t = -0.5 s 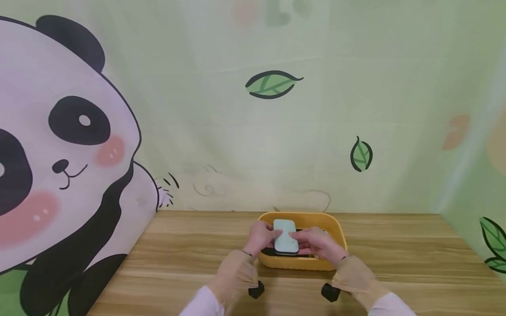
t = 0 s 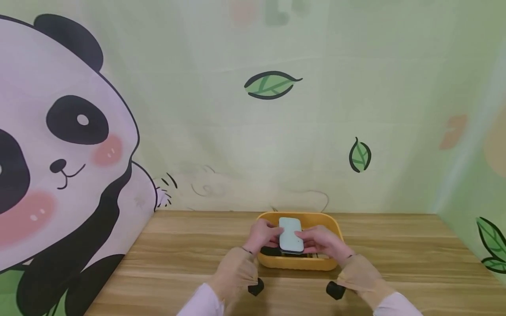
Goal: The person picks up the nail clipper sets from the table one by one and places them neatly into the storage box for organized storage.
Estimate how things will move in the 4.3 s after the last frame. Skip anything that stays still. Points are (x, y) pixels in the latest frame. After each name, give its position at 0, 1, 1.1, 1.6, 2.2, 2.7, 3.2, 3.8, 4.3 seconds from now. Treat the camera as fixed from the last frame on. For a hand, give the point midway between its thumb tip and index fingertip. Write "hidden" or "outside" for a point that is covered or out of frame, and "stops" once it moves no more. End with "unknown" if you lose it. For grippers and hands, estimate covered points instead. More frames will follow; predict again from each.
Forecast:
left hand: (276, 224) (252, 216) (251, 217) (253, 225) (256, 228) stops

